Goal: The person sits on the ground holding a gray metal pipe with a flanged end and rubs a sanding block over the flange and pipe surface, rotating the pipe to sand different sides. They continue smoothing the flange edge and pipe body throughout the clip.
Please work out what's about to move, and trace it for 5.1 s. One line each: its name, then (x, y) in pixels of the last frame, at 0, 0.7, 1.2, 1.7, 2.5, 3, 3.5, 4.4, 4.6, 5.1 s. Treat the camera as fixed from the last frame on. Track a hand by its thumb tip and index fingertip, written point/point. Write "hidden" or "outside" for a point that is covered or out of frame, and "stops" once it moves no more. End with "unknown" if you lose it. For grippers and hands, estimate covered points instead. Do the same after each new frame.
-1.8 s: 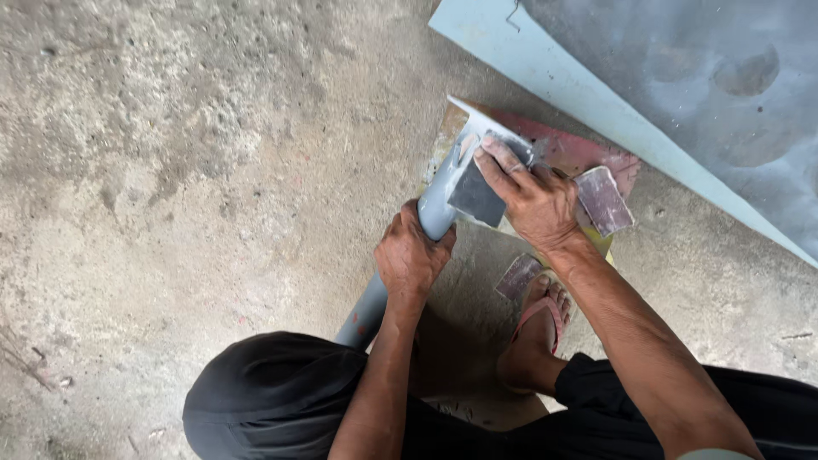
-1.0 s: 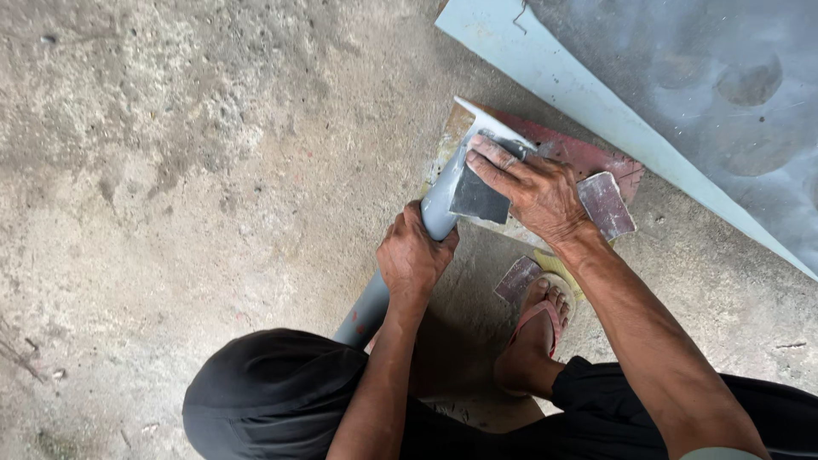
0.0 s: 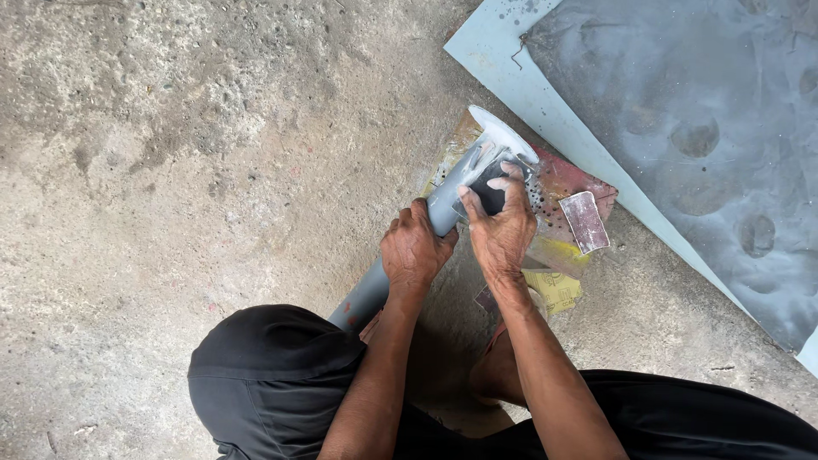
dark gray sandpaper piece: (495, 185) (524, 217) (523, 182) (505, 169) (504, 170) (504, 160) (504, 160) (497, 170) (494, 179) (506, 167)
right hand: (461, 188)/(491, 179) (532, 218)/(533, 194) (501, 201)/(507, 165) (477, 199)/(483, 164) (479, 196)/(479, 157) (489, 190)/(489, 148) (484, 193)/(482, 154) (487, 194)/(485, 155) (483, 203)/(485, 161) (477, 196)/(491, 151)

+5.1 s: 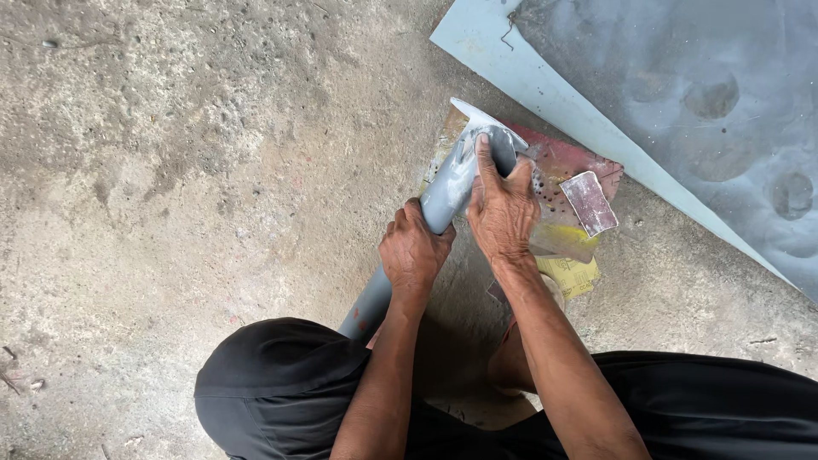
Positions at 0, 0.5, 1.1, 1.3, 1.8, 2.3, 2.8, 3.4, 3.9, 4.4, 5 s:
dark gray sandpaper piece: (500, 155) (490, 170) (487, 166) (480, 151) (485, 145) (487, 158) (498, 160) (498, 154) (494, 169) (491, 152) (489, 154)
right hand: (474, 187)/(481, 141) (468, 191)/(474, 149) (473, 191)/(468, 146) (485, 183)/(466, 144) (492, 177)/(473, 140) (489, 187)/(473, 148) (483, 195)/(482, 148) (484, 189)/(482, 141) (478, 191)/(480, 155) (463, 177)/(469, 149) (470, 181)/(466, 154)

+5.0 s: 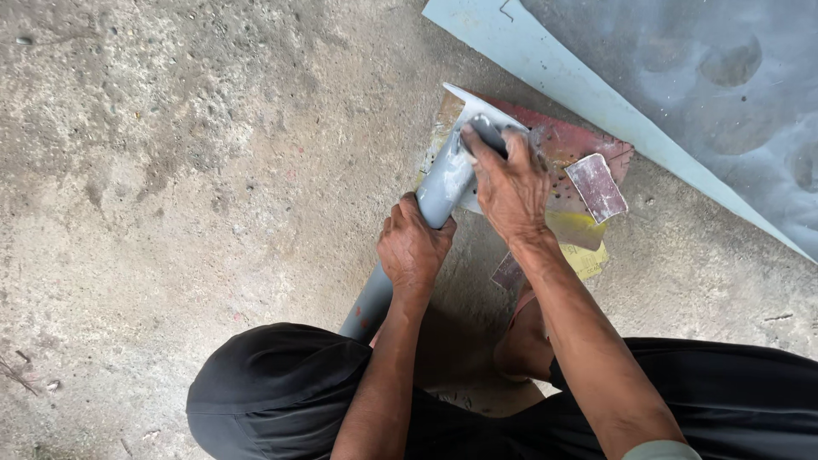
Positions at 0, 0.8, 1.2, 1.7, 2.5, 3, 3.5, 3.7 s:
dark gray sandpaper piece: (488, 138) (485, 135) (497, 153) (487, 142) (483, 151) (503, 169) (485, 145) (486, 133)
right hand: (470, 168)/(464, 139) (474, 161)/(467, 138) (495, 158)/(504, 131) (475, 134)/(474, 123) (488, 137)/(489, 132) (482, 173)/(505, 152) (469, 169)/(466, 139) (476, 163)/(475, 127)

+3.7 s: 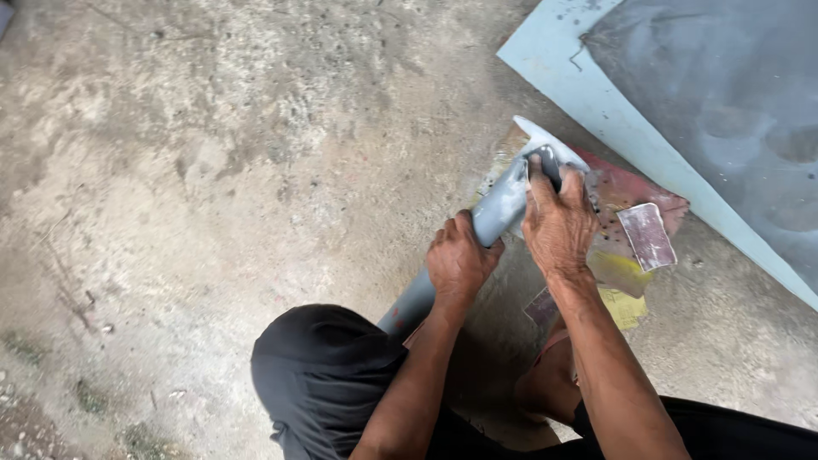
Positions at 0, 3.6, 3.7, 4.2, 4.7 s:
gray metal pipe with flanged ends: (451, 262) hidden (422, 267) (436, 261) (442, 257)

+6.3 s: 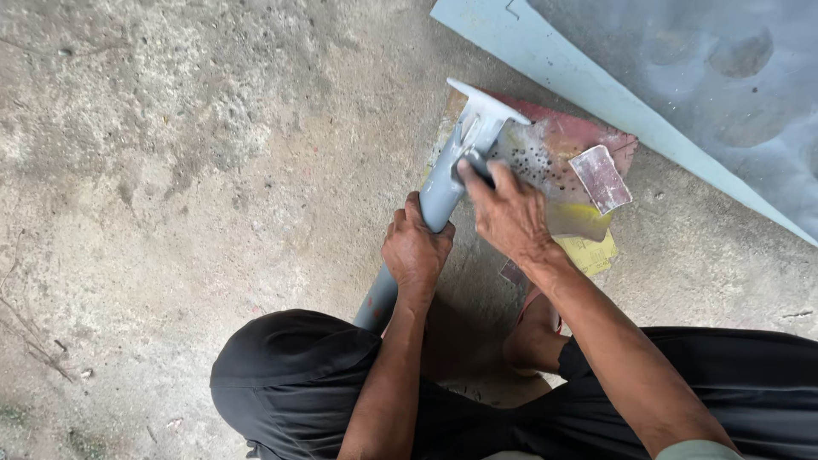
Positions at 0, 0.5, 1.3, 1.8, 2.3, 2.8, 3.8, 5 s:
dark gray sandpaper piece: (476, 170) (475, 177) (507, 153) (504, 151) (501, 150) (498, 148) (504, 142) (550, 161)
left hand: (448, 226)/(415, 193) (449, 227)/(413, 193) (459, 224)/(423, 189) (463, 213)/(430, 189) (463, 215)/(429, 192) (451, 215)/(420, 185) (457, 246)/(444, 208) (459, 244)/(452, 205)
right hand: (488, 173)/(473, 151) (484, 205)/(462, 178) (529, 177)/(481, 159) (487, 169)/(473, 146) unknown

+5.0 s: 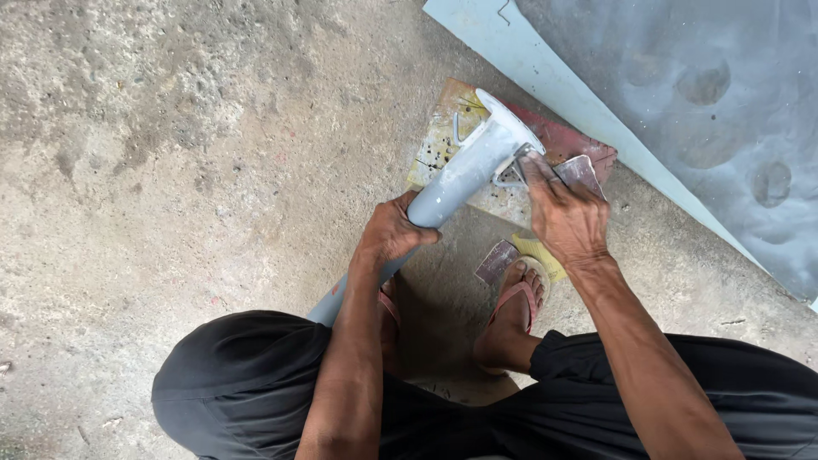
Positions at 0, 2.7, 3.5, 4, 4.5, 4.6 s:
gray metal pipe with flanged ends: (385, 248) hidden hidden (344, 287) (382, 225) (394, 217)
dark gray sandpaper piece: (532, 166) hidden hidden hidden (502, 117) (527, 139)

